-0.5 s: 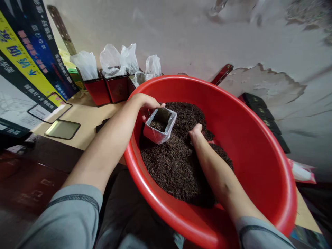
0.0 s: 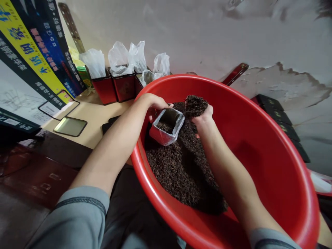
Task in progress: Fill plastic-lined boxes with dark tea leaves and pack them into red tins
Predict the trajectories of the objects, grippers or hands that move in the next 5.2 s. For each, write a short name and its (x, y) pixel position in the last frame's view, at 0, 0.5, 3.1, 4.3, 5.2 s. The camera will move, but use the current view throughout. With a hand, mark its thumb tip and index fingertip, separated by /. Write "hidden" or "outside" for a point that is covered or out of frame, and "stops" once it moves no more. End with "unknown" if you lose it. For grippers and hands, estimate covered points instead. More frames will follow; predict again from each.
right hand: (202, 100)/(197, 95) (201, 84)/(184, 94) (199, 91)/(191, 92) unknown

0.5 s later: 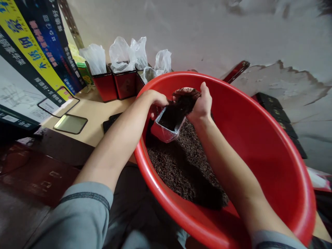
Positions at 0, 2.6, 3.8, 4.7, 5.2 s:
left hand: (171, 109)/(168, 115) (170, 107)/(166, 115) (175, 103)/(167, 115) (174, 104)/(166, 115) unknown
right hand: (204, 81)/(186, 90) (201, 89)/(193, 89) unknown

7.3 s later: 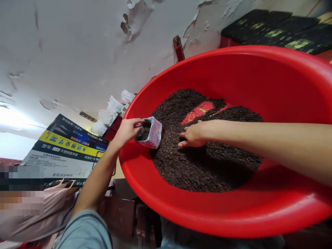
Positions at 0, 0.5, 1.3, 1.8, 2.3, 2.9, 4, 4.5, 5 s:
left hand: (141, 128)/(145, 123) (143, 135)/(149, 133) (144, 134)/(151, 131) (143, 129)/(148, 131) (144, 131)/(148, 133) (144, 132)/(155, 129) (139, 133)/(146, 136) (138, 138)/(142, 143) (136, 137)/(147, 141)
right hand: (178, 147)/(181, 138) (179, 145)/(182, 138) (178, 143)/(181, 136) (180, 142)/(181, 134) (179, 141)/(181, 133) (179, 141)/(181, 132) (192, 129)/(192, 132) unknown

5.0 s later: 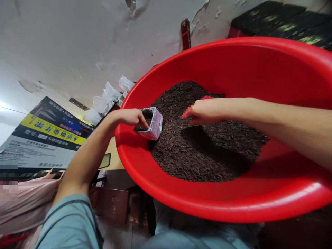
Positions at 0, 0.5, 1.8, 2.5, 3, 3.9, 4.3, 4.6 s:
left hand: (136, 126)/(147, 131) (137, 114)/(145, 118) (140, 107)/(145, 106) (139, 107)/(145, 106) (137, 107)/(144, 104) (139, 107)/(145, 105) stops

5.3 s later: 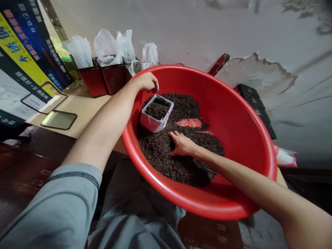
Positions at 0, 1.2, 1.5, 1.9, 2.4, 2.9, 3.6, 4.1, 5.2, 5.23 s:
right hand: (171, 155)/(167, 134) (176, 136)/(173, 122) (177, 123)/(177, 107) (156, 102)/(158, 82) (150, 104)/(153, 87) (152, 106)/(157, 91) (152, 112)/(150, 105) (150, 111)/(147, 108) stops

